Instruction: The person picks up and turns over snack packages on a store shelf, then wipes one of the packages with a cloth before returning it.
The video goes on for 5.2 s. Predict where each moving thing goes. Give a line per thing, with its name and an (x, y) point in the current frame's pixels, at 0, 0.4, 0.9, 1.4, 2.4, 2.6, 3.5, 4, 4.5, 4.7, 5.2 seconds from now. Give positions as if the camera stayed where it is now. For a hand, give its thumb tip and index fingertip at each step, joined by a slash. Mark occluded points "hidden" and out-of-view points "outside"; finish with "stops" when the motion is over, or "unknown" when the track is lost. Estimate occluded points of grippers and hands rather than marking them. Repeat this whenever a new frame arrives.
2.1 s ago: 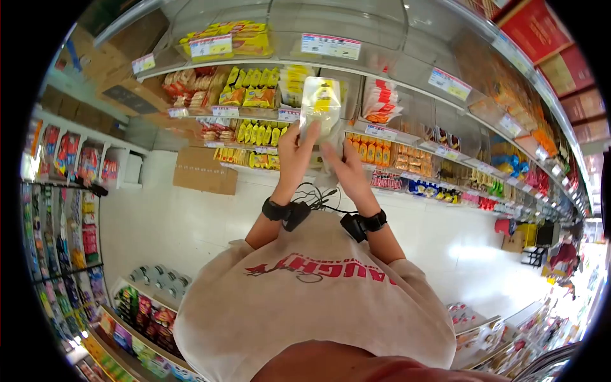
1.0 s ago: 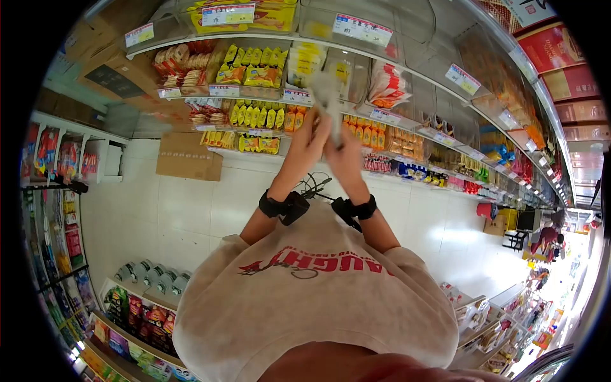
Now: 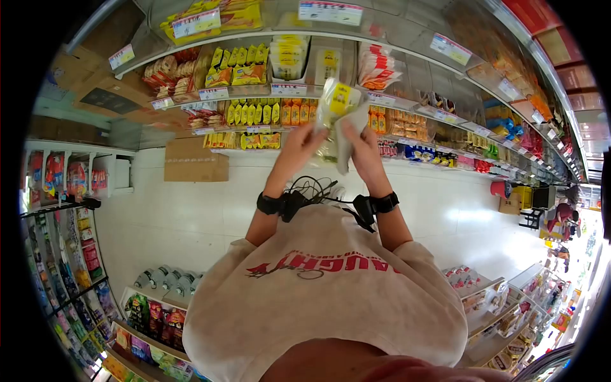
grey wiping cloth: (350, 132) (433, 123) (412, 129) (379, 103) (336, 64) (329, 71) (320, 62) (323, 62) (306, 68) (303, 61) (268, 84)
clear snack pouch with yellow label: (334, 115) (373, 124) (374, 112) (323, 103) (325, 62) stops
clear snack pouch with yellow label: hidden hidden hidden hidden hidden hidden (293, 52) (291, 64) (281, 69) (268, 77) (261, 103)
left hand: (323, 133)/(324, 129) (383, 144)/(379, 139) (386, 135)/(382, 131) (318, 107)/(322, 109) (326, 79)/(326, 65) (324, 79)/(328, 70) (290, 59)/(287, 55) (286, 58)/(282, 55) (272, 68)/(268, 63) (266, 78)/(268, 80) (259, 98)/(259, 98)
right hand: (347, 124)/(344, 121) (435, 120)/(428, 114) (409, 130)/(401, 125) (356, 108)/(358, 102) (336, 75)/(341, 65) (328, 82)/(329, 75) (320, 59)/(322, 55) (320, 63)/(316, 60) (296, 66)/(302, 54) (310, 55)/(313, 49) (272, 82)/(275, 80)

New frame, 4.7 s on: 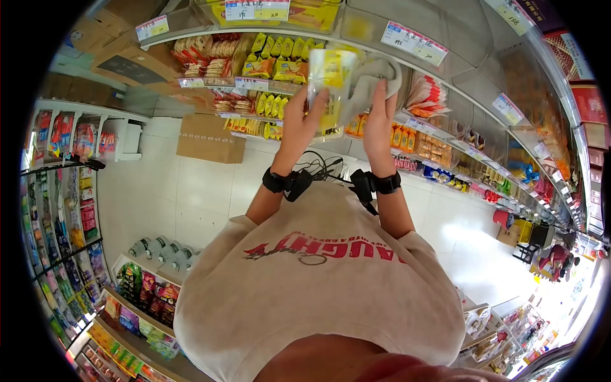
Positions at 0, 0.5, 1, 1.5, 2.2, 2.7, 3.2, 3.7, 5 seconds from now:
grey wiping cloth: (370, 84) (327, 100) (344, 109) (400, 109) (454, 134) (443, 136) (410, 135) (400, 124) (377, 134)
clear snack pouch with yellow label: (328, 92) (314, 118) (333, 91) (387, 105) (438, 131) (434, 126) (396, 117) (370, 113) (351, 98)
left hand: (327, 93)/(327, 94) (314, 112)/(313, 110) (327, 113)/(320, 94) (391, 118)/(385, 129) (436, 135)/(428, 139) (437, 150)/(425, 139) (397, 120)/(391, 130) (373, 128)/(367, 123) (362, 110)/(359, 110)
right hand: (381, 83)/(381, 72) (334, 100)/(335, 96) (348, 125)/(351, 111) (389, 129)/(390, 121) (463, 138)/(450, 135) (438, 152)/(438, 143) (409, 137)/(403, 133) (405, 117)/(398, 109) (366, 129)/(365, 125)

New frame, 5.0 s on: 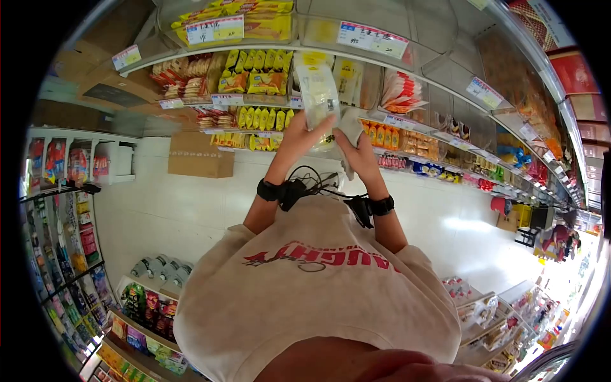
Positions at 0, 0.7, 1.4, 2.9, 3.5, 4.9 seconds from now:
grey wiping cloth: (349, 136) (420, 105) (362, 99) (338, 96) (314, 92) (288, 130)
clear snack pouch with yellow label: (319, 103) (349, 118) (349, 79) stops
clear snack pouch with yellow label: hidden hidden hidden (308, 75) (280, 103) (259, 120)
left hand: (329, 114)/(329, 114) (363, 129)/(366, 116) (352, 90)/(351, 77) (297, 81)/(293, 72) (271, 91)/(271, 84) (250, 113)/(254, 123)
right hand: (337, 132)/(337, 128) (404, 107)/(405, 98) (352, 114)/(352, 101) (339, 100)/(336, 104) (302, 98)/(304, 96) (276, 132)/(279, 124)

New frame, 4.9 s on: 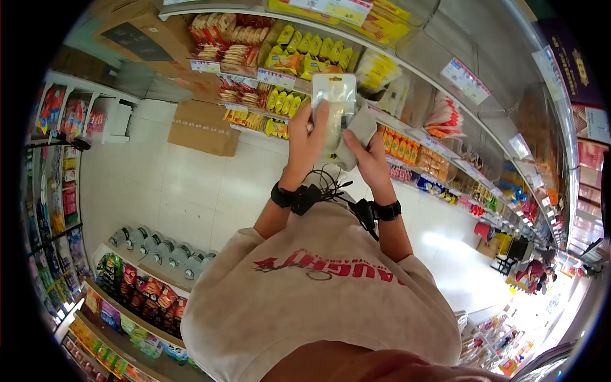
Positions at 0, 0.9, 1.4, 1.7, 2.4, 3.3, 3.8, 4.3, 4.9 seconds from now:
grey wiping cloth: (357, 134) (423, 151) (443, 161) (440, 181) (425, 167) (426, 130) (380, 134) (436, 127) (412, 98)
clear snack pouch with yellow label: (332, 115) (423, 134) (440, 146) (439, 159) (422, 132) (390, 133) (377, 101) (421, 117) (409, 99)
left hand: (326, 105)/(323, 116) (418, 138)/(411, 137) (432, 150)/(415, 128) (435, 162)/(427, 159) (410, 123)/(410, 121) (387, 132)/(388, 115) (367, 101)/(369, 92) (416, 122)/(409, 97) (399, 101)/(399, 92)
right hand: (347, 132)/(346, 124) (415, 157)/(412, 145) (433, 169)/(431, 167) (439, 193)/(437, 179) (444, 152)/(427, 145) (423, 122)/(417, 120) (369, 159)/(371, 143) (416, 127)/(420, 118) (412, 112)/(418, 95)

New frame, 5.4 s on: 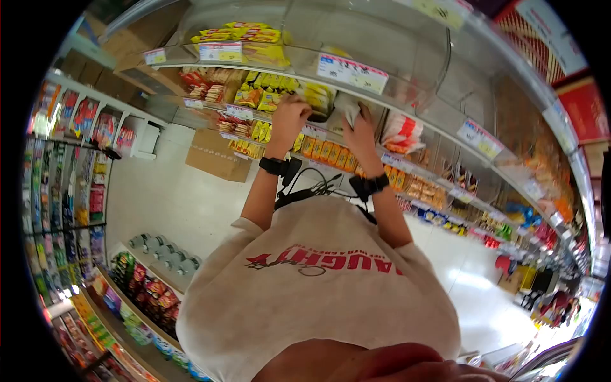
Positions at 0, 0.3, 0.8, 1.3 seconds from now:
grey wiping cloth: (348, 111) (353, 111) (315, 120) (251, 122)
clear snack pouch with yellow label: (315, 99) (312, 99) (287, 120) (246, 132)
left hand: (308, 113)/(310, 104) (318, 112)/(315, 104) (279, 128)/(259, 103) (237, 134)/(258, 129)
right hand: (344, 115)/(351, 109) (341, 112)/(340, 109) (298, 116)/(307, 108) (246, 142)/(251, 124)

